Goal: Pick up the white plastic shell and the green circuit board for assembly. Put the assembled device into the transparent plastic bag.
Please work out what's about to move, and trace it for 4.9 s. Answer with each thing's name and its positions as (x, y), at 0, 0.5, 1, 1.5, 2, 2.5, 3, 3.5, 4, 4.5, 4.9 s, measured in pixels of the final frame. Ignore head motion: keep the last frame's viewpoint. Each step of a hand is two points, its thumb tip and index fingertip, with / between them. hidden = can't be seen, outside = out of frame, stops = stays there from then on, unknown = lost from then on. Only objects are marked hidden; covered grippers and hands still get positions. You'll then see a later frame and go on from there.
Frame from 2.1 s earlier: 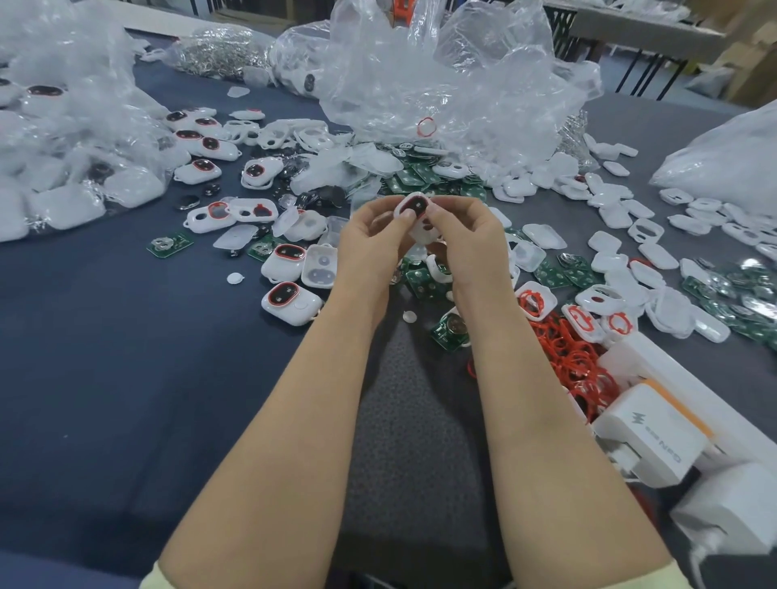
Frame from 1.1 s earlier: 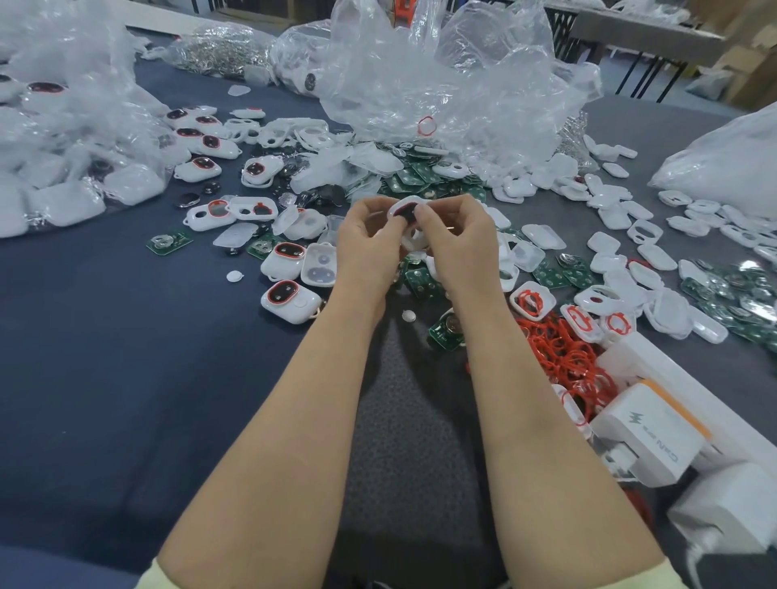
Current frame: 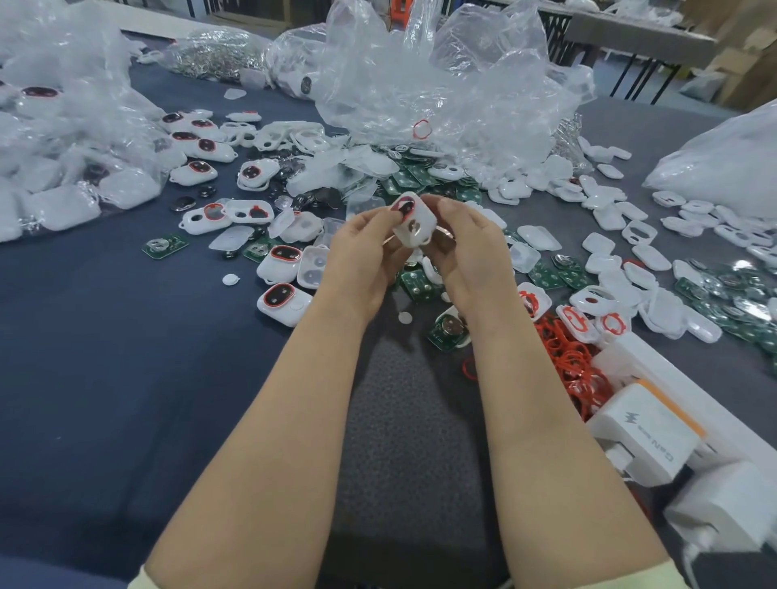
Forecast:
white front shell with red-rimmed black window: (413, 219) (413, 212) (416, 205) (414, 206) (426, 224) (422, 228) (418, 230) (421, 231) (417, 237) (417, 232) (422, 226)
left hand: (400, 213)/(402, 212) (405, 208)/(416, 212) (407, 203)/(414, 205) (399, 194)/(399, 197) (413, 203)/(410, 210) (407, 212)/(409, 215) (402, 215)/(407, 216) (413, 213)/(413, 215) (414, 216)/(420, 216) (409, 210)/(424, 211) (411, 209)/(422, 209)
right hand: (433, 209)/(418, 201) (408, 215)/(400, 209) (409, 209)/(401, 201) (443, 203)/(430, 201) (443, 204)/(432, 202) (429, 212)/(432, 206) (429, 214)/(435, 207) (426, 216)/(426, 209) (427, 222)/(412, 215) (423, 214)/(408, 211) (431, 209)/(420, 212)

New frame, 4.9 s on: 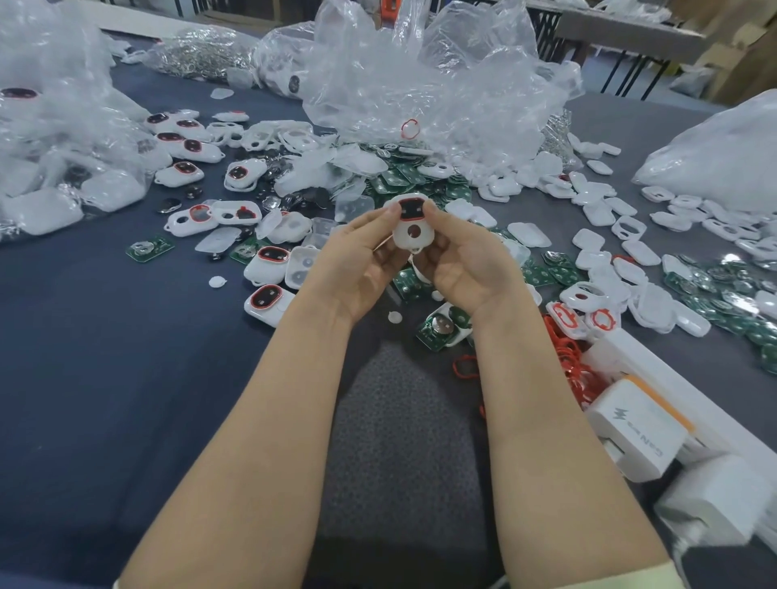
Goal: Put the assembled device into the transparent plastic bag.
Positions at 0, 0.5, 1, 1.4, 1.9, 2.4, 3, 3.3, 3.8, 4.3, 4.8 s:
white front shell with red-rimmed black window: (412, 223) (403, 218) (385, 226) (397, 231) (381, 232) (385, 212) (398, 206) (402, 206) (398, 212) (315, 197) (327, 203)
small round white button: (437, 295) (437, 295) (433, 295) (435, 222) (422, 212) (404, 221) hidden hidden hidden hidden hidden
left hand: (400, 207)/(411, 206) (389, 205)/(394, 209) (382, 202)/(394, 213) (396, 224)/(391, 213) (376, 215)/(366, 215) (390, 228)/(385, 205) (398, 221)/(401, 191) (403, 220)/(405, 192) (393, 223)/(399, 202) (323, 207)/(306, 192) (338, 208)/(324, 195)
right hand: (420, 206)/(409, 209) (434, 204)/(435, 215) (439, 292)/(445, 290) (440, 215)/(437, 207) (424, 212)/(426, 211) (407, 215)/(407, 211) (403, 214)/(417, 204) (408, 214)/(413, 212) (405, 215)/(411, 218) (403, 238)/(396, 225) (375, 247)/(383, 238)

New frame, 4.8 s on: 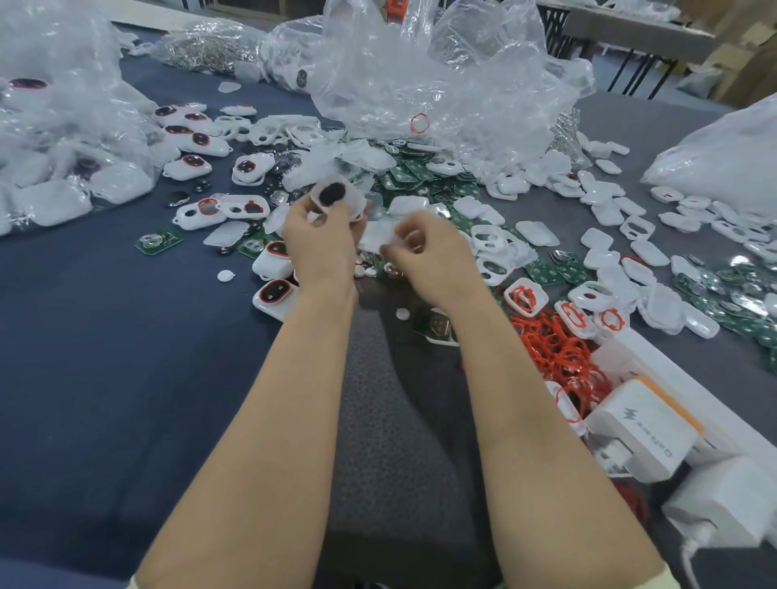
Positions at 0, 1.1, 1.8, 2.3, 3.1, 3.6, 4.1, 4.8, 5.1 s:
white front shell with red-rimmed black window: (338, 199) (404, 220) (402, 223) (406, 220) (351, 205) (342, 202) (360, 206) (366, 211) (382, 214)
translucent silicone liner: (378, 234) (450, 192) (402, 212) (406, 219) (351, 203) (342, 201) (360, 205) (366, 209) (382, 212)
green circuit board: (421, 279) (421, 279) (421, 279) (421, 279) (421, 279) (421, 279) (405, 264) (410, 254) (423, 233)
left hand: (348, 204)/(334, 190) (398, 225)/(399, 211) (387, 218)/(397, 212) (397, 218)/(401, 211) (353, 210)/(344, 195) (345, 205)/(338, 191) (364, 212)/(356, 197) (367, 203)/(363, 199) (388, 206)/(390, 211)
right hand: (385, 244)/(392, 234) (446, 200)/(448, 189) (426, 224)/(398, 220) (418, 215)/(420, 215) (434, 231)/(424, 228) (427, 222)/(422, 225) (385, 269)/(390, 249) (422, 235)/(422, 235) (438, 219)/(436, 215)

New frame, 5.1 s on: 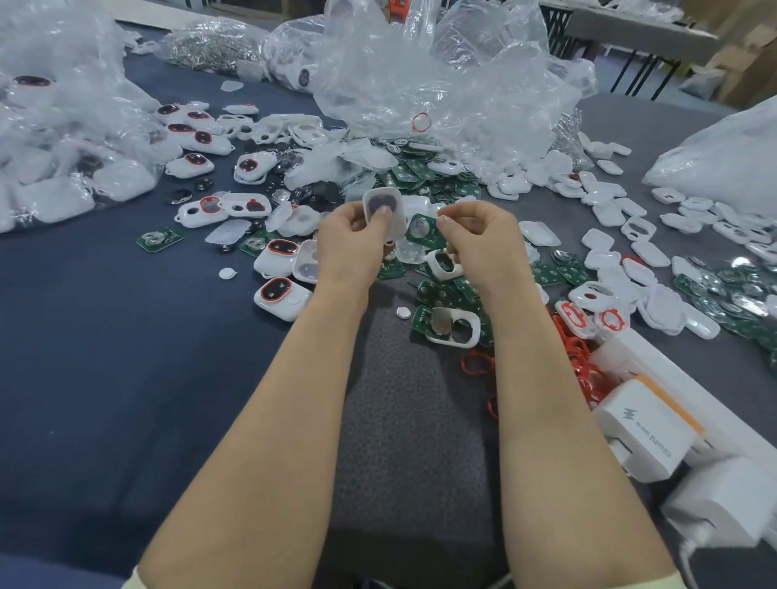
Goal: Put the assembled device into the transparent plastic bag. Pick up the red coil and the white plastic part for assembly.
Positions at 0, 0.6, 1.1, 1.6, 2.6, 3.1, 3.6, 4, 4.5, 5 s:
white front shell with red-rimmed black window: (384, 213) (409, 216) (396, 208) (411, 220) (412, 234) (415, 238) (419, 233) (422, 229) (420, 230) (376, 210)
translucent silicone liner: (384, 210) (409, 214) (395, 205) (411, 219) (405, 229) hidden hidden hidden hidden hidden
green circuit board: (424, 231) (435, 224) (426, 208) (434, 232) (418, 228) (416, 237) (419, 230) (421, 225) (419, 227) (377, 209)
left hand: (390, 205)/(392, 210) (414, 210)/(415, 215) (398, 200)/(403, 203) (413, 213)/(414, 219) (383, 202)/(415, 218) (392, 202)/(421, 218) (425, 235)/(429, 214) (423, 234)/(433, 209) (418, 238)/(430, 212) (378, 215)/(372, 188)
right hand: (439, 218)/(438, 214) (437, 223)/(434, 219) (441, 209)/(438, 205) (441, 223)/(435, 220) (428, 217)/(419, 208) (422, 221)/(410, 212) (424, 218)/(425, 216) (424, 216)/(427, 221) (422, 218)/(425, 223) (475, 210)/(465, 202)

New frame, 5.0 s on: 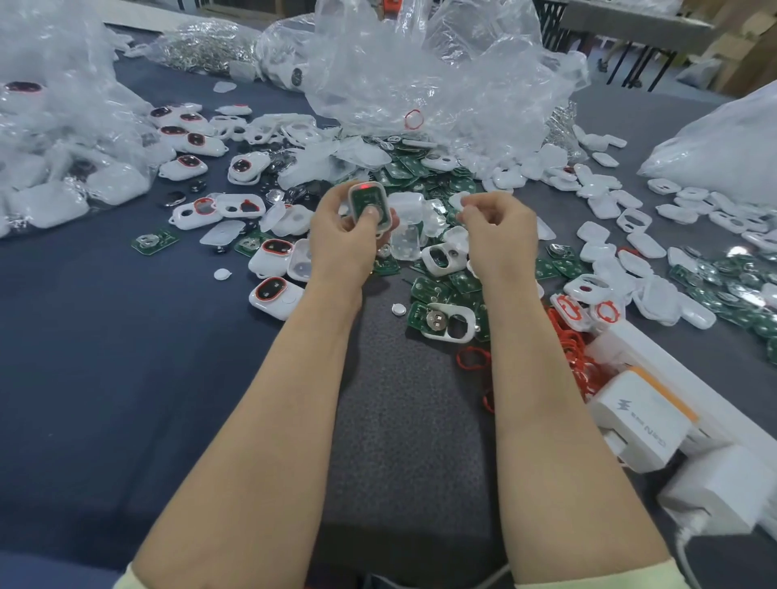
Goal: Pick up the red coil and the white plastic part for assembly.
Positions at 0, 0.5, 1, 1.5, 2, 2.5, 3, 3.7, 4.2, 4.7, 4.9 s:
white front shell with red-rimmed black window: (369, 208) (348, 201) (352, 204) (372, 207) (376, 209) (382, 207) (385, 207) (409, 218) (395, 219) (389, 217) (386, 218)
green circuit board: (369, 206) (347, 199) (352, 202) (371, 205) (374, 200) hidden hidden hidden hidden (382, 210) hidden
white plastic back cover: (404, 203) (404, 203) (396, 202) (411, 196) (398, 205) (384, 203) (386, 202) (410, 215) (396, 214) (399, 208) (391, 211)
left hand: (372, 213)/(365, 186) (349, 205)/(341, 186) (357, 208)/(346, 188) (378, 213)/(372, 191) (366, 198)/(382, 192) (367, 215)/(375, 197) (373, 199)/(380, 191) (405, 201)/(412, 190) (381, 215)/(394, 205) (377, 208)/(386, 193) (376, 211)/(381, 194)
right hand: (468, 206)/(458, 198) (397, 235)/(394, 219) (415, 203)/(406, 177) (421, 190)/(425, 189) (415, 206)/(412, 198) (384, 208)/(396, 190) (382, 205)/(392, 197) (415, 206)/(416, 193) (390, 214)/(398, 215) (394, 203)/(401, 198) (386, 205)/(394, 201)

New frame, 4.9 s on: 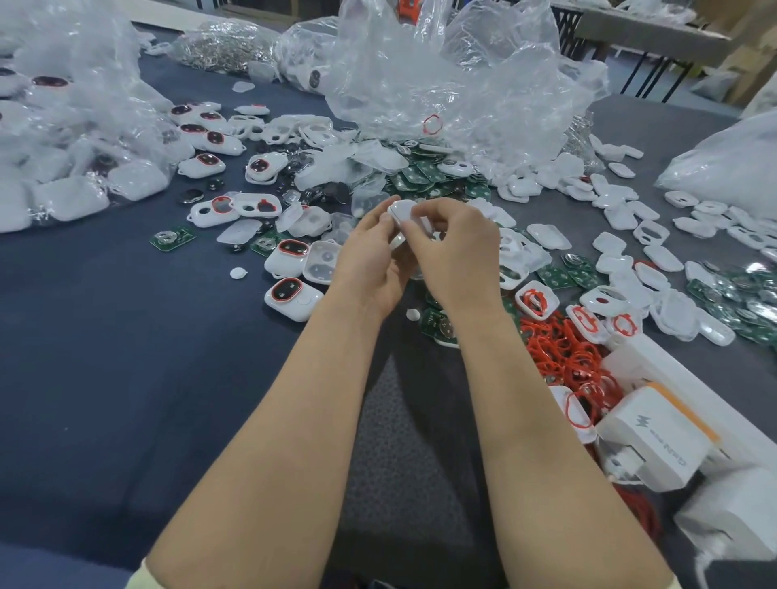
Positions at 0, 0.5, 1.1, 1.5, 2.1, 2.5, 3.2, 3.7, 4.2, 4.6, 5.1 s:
white front shell with red-rimmed black window: (402, 223) (386, 223) (407, 226) (388, 221) (406, 223) (401, 225) (413, 227) (418, 232) (416, 234) (414, 226) (412, 230)
green circuit board: hidden hidden hidden hidden hidden (401, 224) (413, 226) (418, 231) (415, 231) stops
white plastic back cover: (408, 216) (385, 217) (409, 222) (390, 216) (414, 215) (465, 194) (453, 221) (454, 229) stops
left hand: (392, 216)/(398, 200) (387, 218)/(387, 199) (403, 209)/(412, 192) (377, 210)/(387, 195) (391, 211)/(401, 197) (390, 212)/(394, 206) (408, 221)/(415, 201) (411, 230)/(423, 213) (420, 230)/(423, 212) (414, 217)/(418, 203) (402, 224)/(410, 205)
right hand: (403, 211)/(411, 207) (389, 216)/(386, 216) (415, 221)/(416, 237) (397, 225)/(415, 201) (401, 221)/(425, 204) (470, 199)/(481, 181) (421, 216)/(428, 211) (420, 226)/(433, 217) (422, 230)/(427, 219) (424, 225)/(423, 214) (422, 227)/(423, 221)

